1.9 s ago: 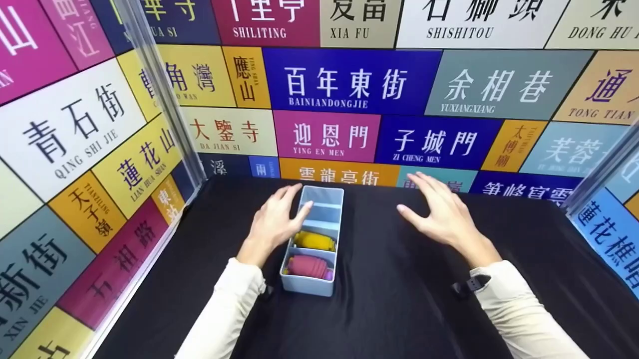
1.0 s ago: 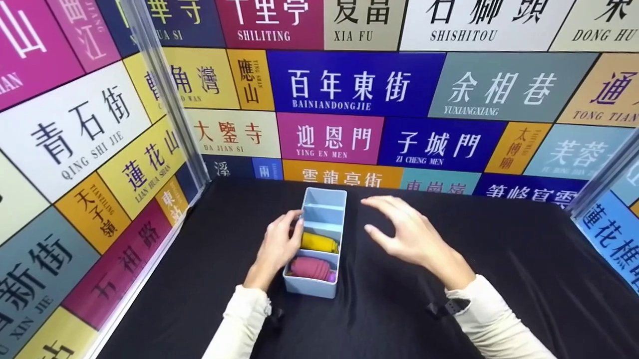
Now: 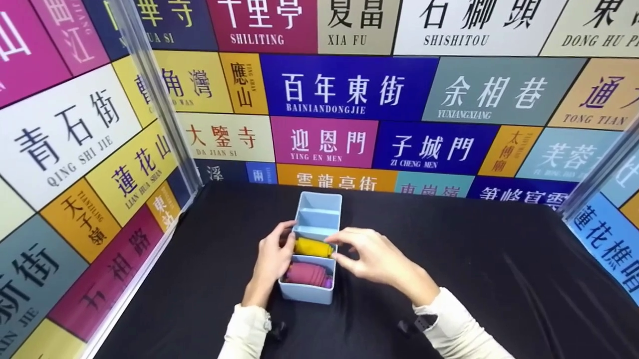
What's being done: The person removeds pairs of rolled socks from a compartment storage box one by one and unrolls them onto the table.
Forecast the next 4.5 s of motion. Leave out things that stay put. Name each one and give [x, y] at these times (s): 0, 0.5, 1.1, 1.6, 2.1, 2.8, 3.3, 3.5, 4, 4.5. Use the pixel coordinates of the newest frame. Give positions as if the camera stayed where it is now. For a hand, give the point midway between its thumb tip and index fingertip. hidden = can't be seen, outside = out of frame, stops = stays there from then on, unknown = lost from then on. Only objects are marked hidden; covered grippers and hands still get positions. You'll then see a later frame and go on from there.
right hand: [334, 246] [323, 261] [314, 270] [321, 275] [322, 274] [321, 272] [323, 269] [323, 268] stops

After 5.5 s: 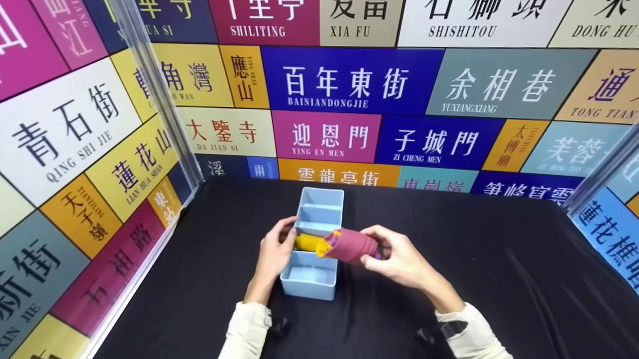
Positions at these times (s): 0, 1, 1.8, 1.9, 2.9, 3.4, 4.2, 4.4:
pair of pink socks with purple cuffs: [349, 246] [383, 276] [384, 267] [383, 267] [383, 261] [381, 258] stops
left hand: [303, 219] [304, 219] [387, 280] [389, 285] stops
right hand: [365, 244] [400, 269] [400, 258] [400, 258] [395, 252] [394, 248] [392, 244] [393, 243]

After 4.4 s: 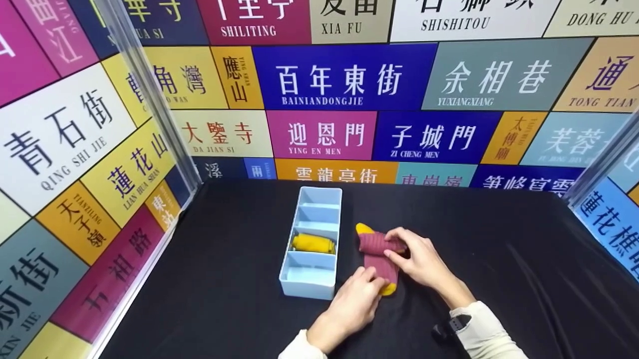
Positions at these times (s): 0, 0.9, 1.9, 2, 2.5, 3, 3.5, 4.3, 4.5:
right hand: [392, 240] [391, 234] [393, 227] [393, 227] [393, 224] [391, 221] [393, 216] [395, 214] [398, 211]

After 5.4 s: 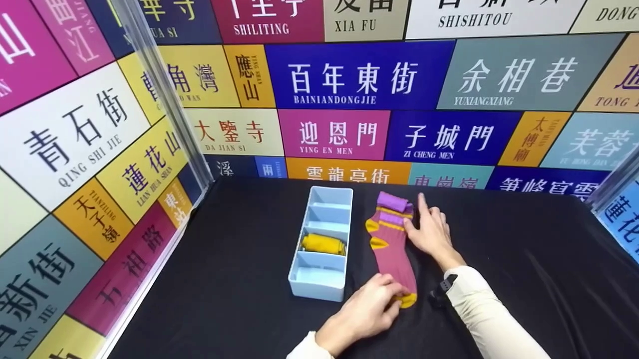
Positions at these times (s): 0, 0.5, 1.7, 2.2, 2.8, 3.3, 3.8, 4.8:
pair of pink socks with purple cuffs: [390, 246] [390, 238] [391, 233] [397, 237] [397, 241] [392, 256] stops
left hand: [410, 294] [408, 250] [393, 242] [401, 258] [402, 262] [376, 231] [322, 218] [311, 218]
right hand: [418, 204] [413, 220] [432, 219] [435, 220] [433, 222] [418, 213] [380, 219] [335, 240]

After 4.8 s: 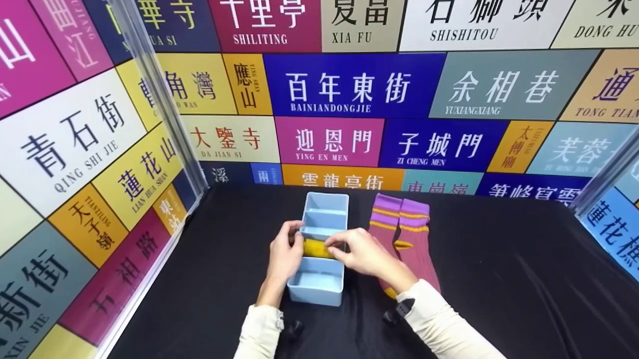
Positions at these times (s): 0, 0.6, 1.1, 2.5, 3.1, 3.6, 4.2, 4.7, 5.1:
pair of yellow socks: [316, 248] [317, 248] [317, 247] [327, 229] [354, 232] [401, 238] [444, 254] [453, 261] [457, 262]
left hand: [308, 224] [309, 224] [309, 224] [308, 224] [308, 224] [308, 224] [308, 224] [309, 224] [349, 225]
right hand: [332, 245] [329, 246] [332, 248] [343, 226] [365, 227] [411, 231] [453, 244] [460, 252] [456, 253]

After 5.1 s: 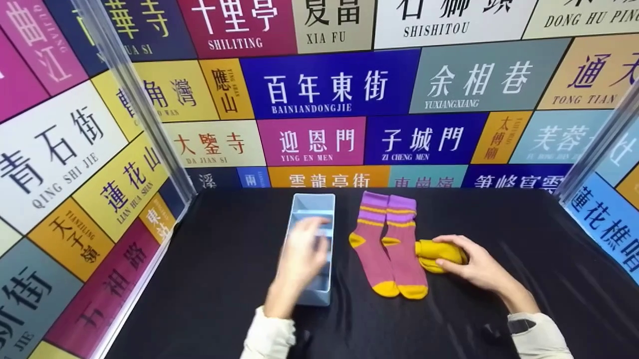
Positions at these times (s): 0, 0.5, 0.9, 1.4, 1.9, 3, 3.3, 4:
left hand: [333, 224] [439, 278] [451, 286] [450, 290] [450, 292] stops
right hand: [442, 246] [450, 254] [451, 252] [452, 245] [455, 235] [452, 231] [451, 232] [450, 222]

